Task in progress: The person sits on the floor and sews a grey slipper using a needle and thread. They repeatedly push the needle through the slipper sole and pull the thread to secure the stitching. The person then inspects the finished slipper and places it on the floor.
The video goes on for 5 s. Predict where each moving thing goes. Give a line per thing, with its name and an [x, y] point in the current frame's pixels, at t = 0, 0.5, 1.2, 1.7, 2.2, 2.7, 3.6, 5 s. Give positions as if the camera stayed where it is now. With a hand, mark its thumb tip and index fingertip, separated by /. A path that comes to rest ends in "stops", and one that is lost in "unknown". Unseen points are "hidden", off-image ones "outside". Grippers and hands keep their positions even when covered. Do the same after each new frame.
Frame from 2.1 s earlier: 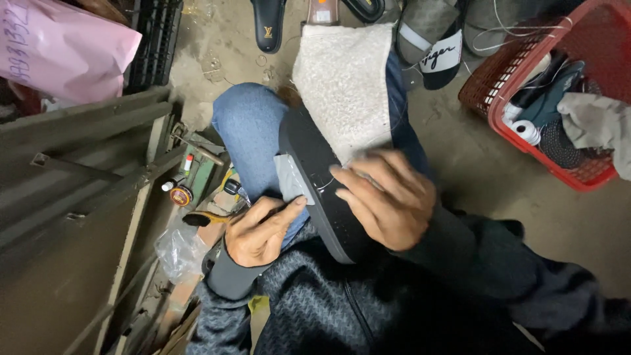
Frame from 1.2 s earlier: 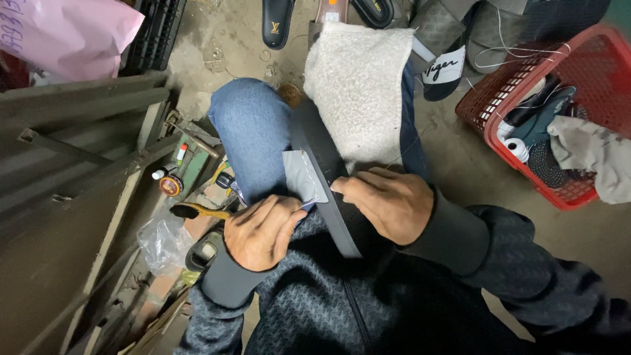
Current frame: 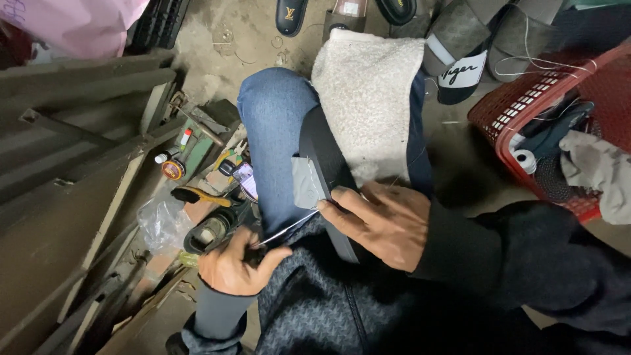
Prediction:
grey slipper with black sole: [326, 183] [330, 188] [328, 190] [331, 189] [331, 184] [331, 183] stops
stitching awl: [252, 248] [254, 248] [306, 235] [297, 234] [306, 223] [307, 244] [342, 255] [305, 233]
white stitching thread: [299, 222] [358, 215] [350, 203] [356, 207] [364, 208] [391, 195] [377, 226] [364, 202]
left hand: [289, 254]/[254, 250] [282, 245]/[255, 250] [319, 215]/[322, 210] [317, 215]/[308, 227] [312, 211]/[316, 223] [331, 244]/[327, 248] [355, 248]/[357, 242] [299, 251]/[315, 230]
right hand: [351, 213]/[322, 204] [384, 225]/[376, 220] [360, 274]/[364, 199] [370, 250]/[370, 210] [371, 246]/[384, 225] [510, 218]/[495, 246] [393, 238]/[375, 216] [348, 247]/[368, 205]

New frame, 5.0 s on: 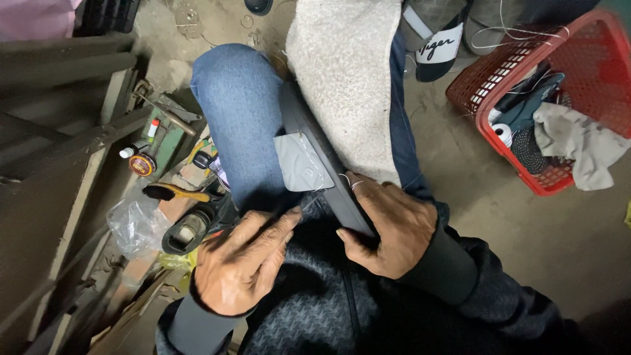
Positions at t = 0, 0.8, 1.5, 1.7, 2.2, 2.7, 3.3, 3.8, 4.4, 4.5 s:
stitching awl: [288, 217] [295, 207] [301, 198] [306, 193] [302, 195] [297, 197] [300, 198] [239, 237] [265, 234] [271, 229]
white stitching thread: [348, 180] [347, 179] [349, 177] [352, 175] [350, 177] [341, 171] [333, 179] [301, 198] [354, 202] [352, 196]
left hand: [282, 237]/[298, 213] [276, 240]/[303, 200] [289, 212]/[320, 193] [295, 206]/[331, 194] [300, 206]/[314, 185] [292, 203]/[296, 204] [317, 214]/[300, 200] [282, 235]/[241, 242] [284, 226]/[289, 219] [288, 220]/[290, 216]
right hand: [335, 229]/[353, 183] [335, 227]/[353, 180] [337, 218]/[353, 179] [339, 215]/[352, 178] [330, 220]/[355, 180] [361, 166]/[366, 150] [355, 188]/[343, 171] [352, 187]/[338, 157] [425, 262]/[410, 283] [396, 249]/[382, 252]

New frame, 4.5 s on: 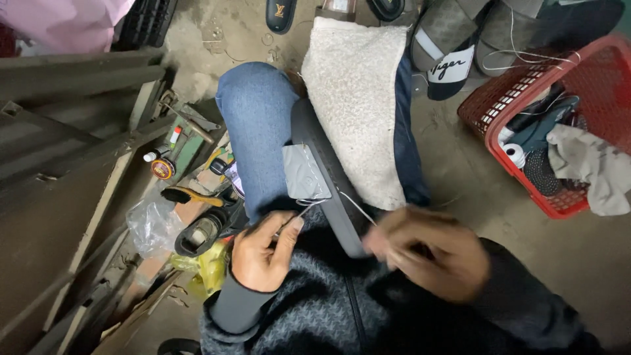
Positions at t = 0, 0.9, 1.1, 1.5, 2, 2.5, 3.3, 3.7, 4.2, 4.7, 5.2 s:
stitching awl: [278, 233] [286, 230] [291, 218] [293, 226] [293, 228] [310, 234] [296, 243] [311, 252] [331, 248] [294, 243] [290, 232]
white stitching thread: [355, 205] [303, 181] [307, 181] [349, 193] [349, 193] [352, 193] [385, 194] [349, 192] [366, 212] [353, 201] [320, 210]
left hand: [294, 225]/[297, 222] [303, 212]/[304, 204] [317, 204]/[309, 199] [309, 216]/[305, 225] [310, 210]/[300, 217] [316, 199]/[315, 198] [320, 242]/[312, 253] [340, 244]/[329, 253] [346, 243]/[343, 247] [292, 245]/[290, 259] [286, 238]/[279, 244]
right hand: [393, 256]/[380, 259] [338, 187]/[332, 163] [347, 204]/[342, 172] [344, 228]/[344, 182] [346, 229]/[344, 184] [348, 229]/[346, 183] [454, 198]/[461, 217] [363, 236]/[362, 188] [349, 257]/[365, 208] [354, 262]/[365, 203] [351, 261]/[382, 237]

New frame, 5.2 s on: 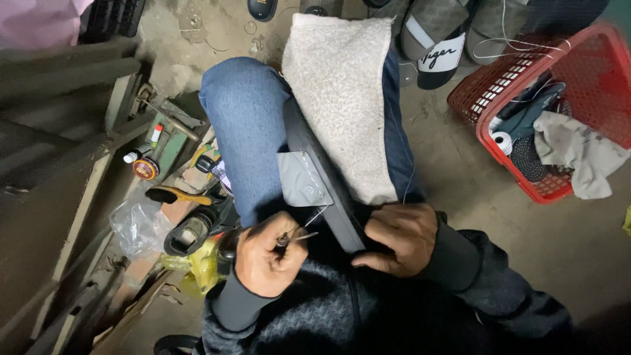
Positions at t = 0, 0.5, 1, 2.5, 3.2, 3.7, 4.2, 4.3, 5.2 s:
stitching awl: [286, 241] [278, 240] [288, 226] [291, 213] [299, 199] [293, 204] [288, 209] stops
white stitching thread: [317, 216] [356, 204] [344, 198] [348, 199] [351, 193] [349, 192] [338, 196] [339, 197] [334, 192]
left hand: [282, 246]/[276, 254] [293, 231]/[290, 237] [278, 247]/[290, 219] [271, 237]/[307, 198] [290, 212]/[323, 192] [302, 209]/[324, 184] [298, 212]/[291, 209] [299, 209]/[292, 206] [310, 216]/[292, 207]
right hand: [351, 266]/[380, 240] [383, 236]/[392, 221] [335, 251]/[359, 194] [325, 235]/[350, 195] [327, 229]/[350, 193] [326, 228]/[348, 192] [482, 122]/[506, 119] [467, 133]/[485, 117] [347, 195]/[333, 179]

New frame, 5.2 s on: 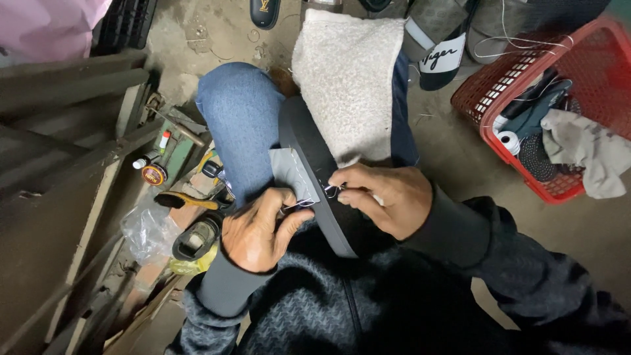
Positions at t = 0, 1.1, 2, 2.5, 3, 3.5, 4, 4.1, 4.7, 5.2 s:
stitching awl: [288, 210] [243, 220] [281, 229] [288, 231] [305, 230] [309, 231] [285, 227] [278, 220] [279, 198] [284, 195]
white stitching thread: [332, 191] [351, 206] [313, 201] [307, 205] [310, 196] [311, 195] [342, 193] [343, 193] [407, 190] [358, 181]
left hand: [310, 215]/[292, 207] [282, 223]/[243, 210] [282, 214]/[288, 215] [297, 213]/[279, 235] [312, 204]/[301, 197] [309, 197]/[307, 201] [295, 203]/[297, 207] [296, 195]/[298, 200] [301, 188]/[297, 189] [302, 182]/[299, 188]
right hand: [346, 194]/[332, 178] [394, 226]/[375, 221] [338, 241]/[340, 186] [335, 242]/[334, 185] [338, 240]/[337, 183] [339, 237]/[338, 184] [344, 232]/[344, 187] [360, 213]/[357, 194] [486, 189]/[477, 217] [357, 198]/[345, 182]

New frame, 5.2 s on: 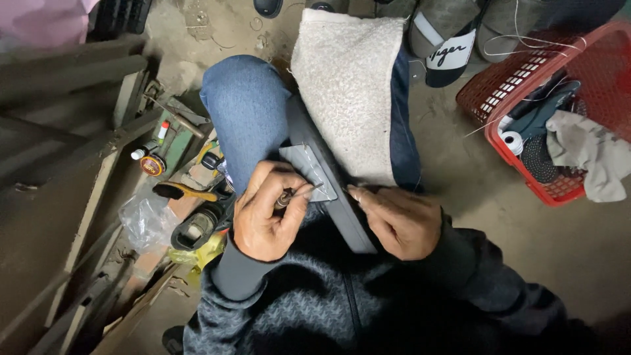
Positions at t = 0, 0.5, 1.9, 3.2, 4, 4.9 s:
grey slipper with black sole: [321, 176] [322, 175] [324, 181] [421, 239] [438, 177] [408, 155]
stitching awl: [286, 198] [291, 198] [279, 200] [330, 281] [364, 156] [293, 134]
white stitching thread: [362, 185] [374, 187] [426, 198] hidden hidden hidden
white towel: [348, 87] [348, 87] [348, 87] [403, 222] [417, 75] [437, 69]
left hand: [305, 186]/[302, 192] [314, 191]/[305, 192] [312, 199]/[287, 163] [343, 274]/[364, 192] [409, 149]/[426, 126] [335, 151]/[334, 106]
right hand: [360, 203]/[348, 187] [366, 209]/[357, 202] [361, 261]/[367, 227] [388, 265]/[404, 233] [380, 205]/[392, 188] [421, 188]/[492, 150]

